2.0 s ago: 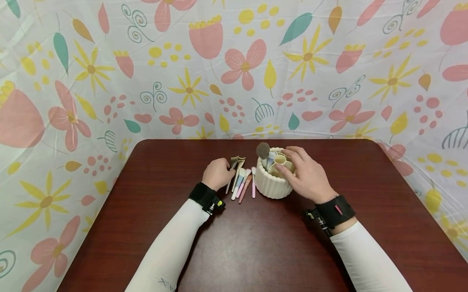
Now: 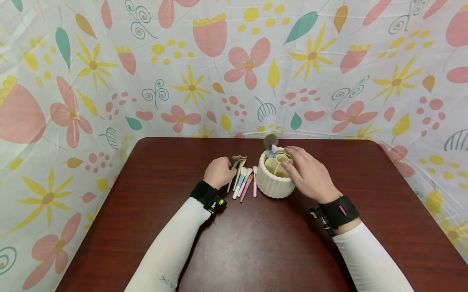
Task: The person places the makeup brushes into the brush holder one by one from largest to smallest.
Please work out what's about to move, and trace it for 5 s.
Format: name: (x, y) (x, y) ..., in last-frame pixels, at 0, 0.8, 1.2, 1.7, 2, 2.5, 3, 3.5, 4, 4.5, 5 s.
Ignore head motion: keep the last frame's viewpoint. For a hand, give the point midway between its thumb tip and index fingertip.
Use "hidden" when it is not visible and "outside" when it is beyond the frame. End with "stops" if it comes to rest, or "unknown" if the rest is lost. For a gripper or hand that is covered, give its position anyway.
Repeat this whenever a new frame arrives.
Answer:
flat dark-headed brush with pale handle: (233, 170) (233, 170) (233, 170) (233, 170) (233, 170) (233, 170) (233, 163) (236, 155) (239, 148) (245, 144) (248, 143)
left hand: (237, 171) (238, 172) (238, 172) (237, 173) (237, 172) (236, 171) (239, 162) (243, 155) (247, 149) (251, 145) (255, 143)

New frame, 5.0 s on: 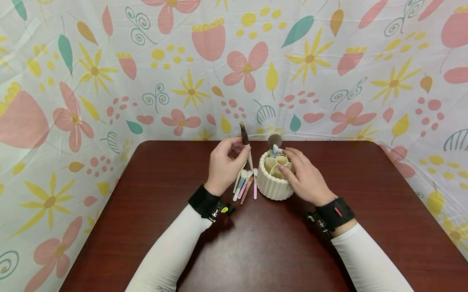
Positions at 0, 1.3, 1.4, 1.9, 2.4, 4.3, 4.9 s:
flat dark-headed brush with pale handle: (247, 145) (259, 153) (261, 154) (262, 157) stops
left hand: (254, 145) (265, 152) (268, 154) (271, 161) (273, 161) (246, 170) (245, 173)

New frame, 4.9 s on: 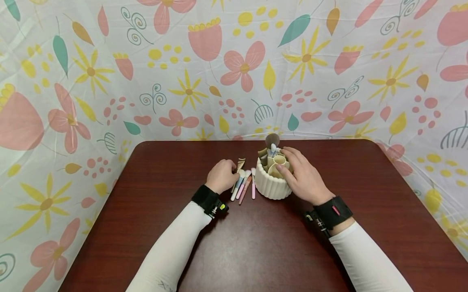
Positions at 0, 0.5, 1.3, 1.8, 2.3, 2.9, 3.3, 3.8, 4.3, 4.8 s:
gold angled contour brush: (239, 170) (237, 170) (234, 168) (234, 168) (234, 165) (234, 154) (237, 147) (240, 143) (243, 142) (247, 144)
left hand: (243, 172) (242, 174) (238, 176) (236, 176) (238, 174) (240, 160) (244, 154) (248, 149) (250, 146) (255, 147)

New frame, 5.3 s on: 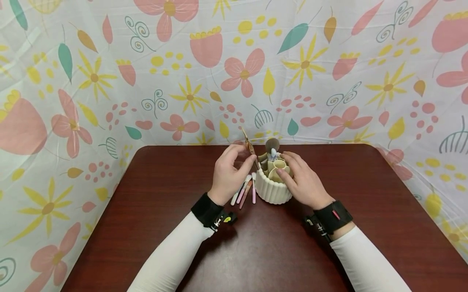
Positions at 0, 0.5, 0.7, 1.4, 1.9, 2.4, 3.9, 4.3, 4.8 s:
gold angled contour brush: (252, 150) (256, 154) (257, 156) (261, 157) (262, 160) (266, 163) stops
left hand: (261, 154) (265, 157) (266, 159) (270, 164) (270, 163) (264, 158) (250, 175) (245, 184) (245, 187)

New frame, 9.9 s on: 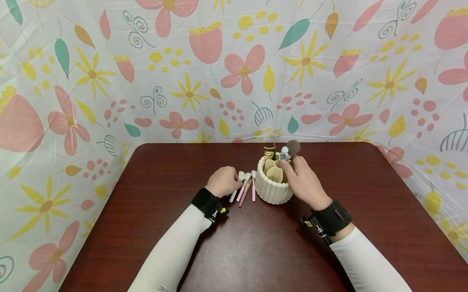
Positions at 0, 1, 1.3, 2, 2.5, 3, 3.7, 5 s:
blue and white makeup brush: (237, 187) (236, 180) (236, 180) (237, 174) (241, 162) (245, 156) (251, 153) (265, 163)
left hand: (241, 185) (240, 184) (239, 184) (240, 179) (249, 162) (253, 154) (259, 153) (272, 163)

